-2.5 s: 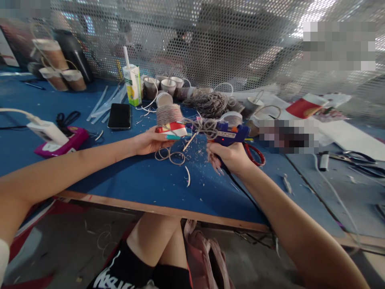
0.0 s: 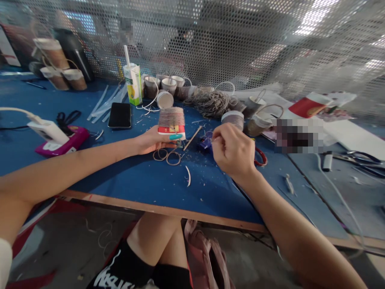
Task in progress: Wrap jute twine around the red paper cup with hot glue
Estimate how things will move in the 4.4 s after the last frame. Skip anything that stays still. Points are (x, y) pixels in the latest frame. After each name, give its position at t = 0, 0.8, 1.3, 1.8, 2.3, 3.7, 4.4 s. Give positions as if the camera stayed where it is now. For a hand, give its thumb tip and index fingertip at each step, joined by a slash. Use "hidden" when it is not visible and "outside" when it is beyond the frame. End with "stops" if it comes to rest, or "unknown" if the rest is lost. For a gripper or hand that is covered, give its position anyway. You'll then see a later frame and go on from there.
left hand: (179, 137)/(178, 131) (178, 137)/(178, 130) (180, 138)/(178, 131) (180, 148)/(183, 132) (176, 142)/(177, 128) (172, 136)/(178, 130) (172, 136)/(176, 128)
right hand: (216, 139)/(210, 143) (204, 152)/(204, 152) (203, 152)/(204, 151) (197, 153)/(198, 150) (199, 154)/(198, 156) (204, 158)/(206, 149) (213, 147)/(219, 143)

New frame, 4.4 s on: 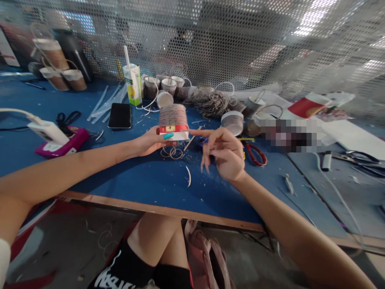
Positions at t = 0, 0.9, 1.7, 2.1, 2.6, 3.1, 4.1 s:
blue hot glue gun: (203, 143) (203, 143) (203, 143) (203, 143) (203, 143) (209, 142) (223, 134)
left hand: (172, 136)/(176, 129) (172, 139)/(181, 130) (172, 146)/(183, 135) (172, 144)/(180, 132) (173, 141)/(180, 128) (173, 139)/(177, 127) (172, 135)/(176, 127)
right hand: (213, 147)/(219, 143) (195, 160)/(198, 155) (208, 147)/(212, 147) (189, 160)/(193, 155) (204, 145)/(220, 146) (212, 150)/(218, 142) (195, 142)/(207, 148)

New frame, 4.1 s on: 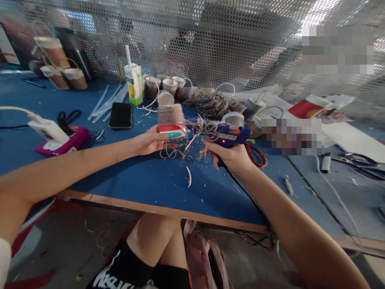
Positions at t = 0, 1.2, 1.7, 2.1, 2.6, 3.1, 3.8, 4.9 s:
blue hot glue gun: (227, 136) (228, 135) (231, 133) (231, 132) (209, 142) hidden hidden hidden
right hand: (197, 142)/(208, 148) (202, 145)/(211, 150) (208, 145)/(215, 149) (210, 143)/(213, 143) (197, 145)/(215, 133) (193, 157)/(198, 149) (201, 153)/(207, 145) (196, 154)/(202, 146)

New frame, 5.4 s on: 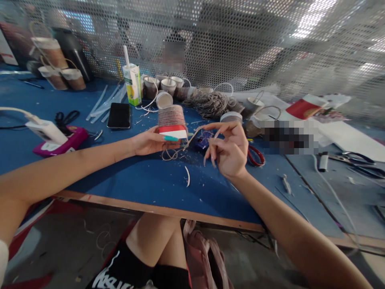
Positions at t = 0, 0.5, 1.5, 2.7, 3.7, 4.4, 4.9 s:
red paper cup wrapped in twine: (172, 123) (169, 127) (201, 122) (182, 137) (169, 120) stops
blue hot glue gun: (205, 140) (205, 140) (205, 140) (205, 140) (215, 132) (220, 134) (219, 135)
strand of jute twine: (173, 153) (173, 154) (174, 152) hidden (177, 145) (177, 149) (177, 149)
left hand: (168, 139)/(179, 129) (169, 144)/(180, 133) (170, 130)/(179, 123) (178, 151)/(181, 112) (173, 139)/(160, 104) (174, 142)/(165, 105) (174, 142)/(165, 107)
right hand: (210, 142)/(220, 136) (188, 158)/(194, 150) (195, 146)/(228, 116) (185, 159)/(200, 117) (207, 139)/(213, 142) (192, 142)/(205, 149) (197, 145)/(206, 150)

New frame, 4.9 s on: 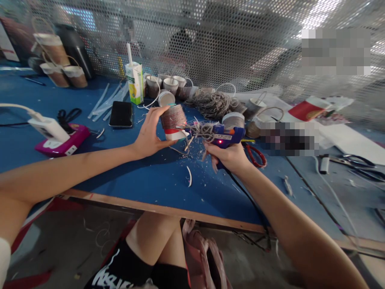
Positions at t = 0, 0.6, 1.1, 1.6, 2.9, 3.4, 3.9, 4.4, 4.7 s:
red paper cup wrapped in twine: (174, 122) (175, 122) (175, 121) (174, 122) (179, 125) (181, 128) (186, 139) (182, 130) (182, 129)
blue hot glue gun: (224, 136) (230, 133) (232, 130) (206, 140) (208, 148) stops
strand of jute twine: (180, 149) (181, 147) (182, 146) (182, 147) (189, 144) (197, 142) (191, 147) (186, 151) (186, 150)
left hand: (177, 142)/(169, 106) (177, 141)/(168, 106) (176, 141)/(166, 104) (177, 141)/(167, 103) (178, 147)/(170, 111) (173, 154)/(168, 114) (176, 162)/(180, 119) (178, 149)/(177, 113) (179, 148)/(174, 112)
right hand: (201, 145)/(210, 150) (207, 144)/(213, 146) (211, 143)/(219, 145) (195, 145)/(214, 134) (210, 141)/(210, 149) (237, 118)/(229, 129) (189, 160)/(202, 119) (203, 155)/(207, 131) (201, 153)/(200, 150)

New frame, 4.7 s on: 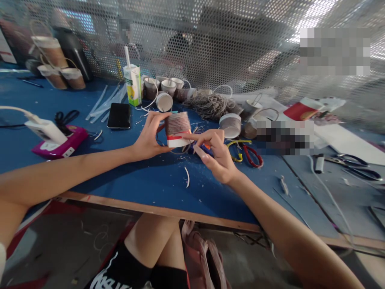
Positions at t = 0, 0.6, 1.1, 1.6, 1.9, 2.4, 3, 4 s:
red paper cup wrapped in twine: (179, 130) (173, 122) (173, 128) (175, 137) (173, 139) (170, 125) stops
blue hot glue gun: (202, 147) (203, 149) (227, 126) (233, 128) (231, 128) (222, 133) (218, 136) (225, 133)
strand of jute twine: (182, 151) (179, 142) (179, 146) (179, 144) (179, 142) stops
left hand: (176, 149)/(171, 114) (175, 142)/(163, 106) (171, 144)/(170, 117) (174, 145)/(172, 119) (174, 143)/(176, 127) (174, 145)/(169, 106) (175, 145)/(169, 108) (173, 144)/(165, 108)
right hand: (197, 154)/(196, 151) (198, 162)/(208, 148) (208, 129)/(214, 137) (209, 121)/(212, 136) (208, 122)/(211, 136) (195, 139)/(207, 147) (192, 143)/(205, 146) (202, 143)/(213, 144)

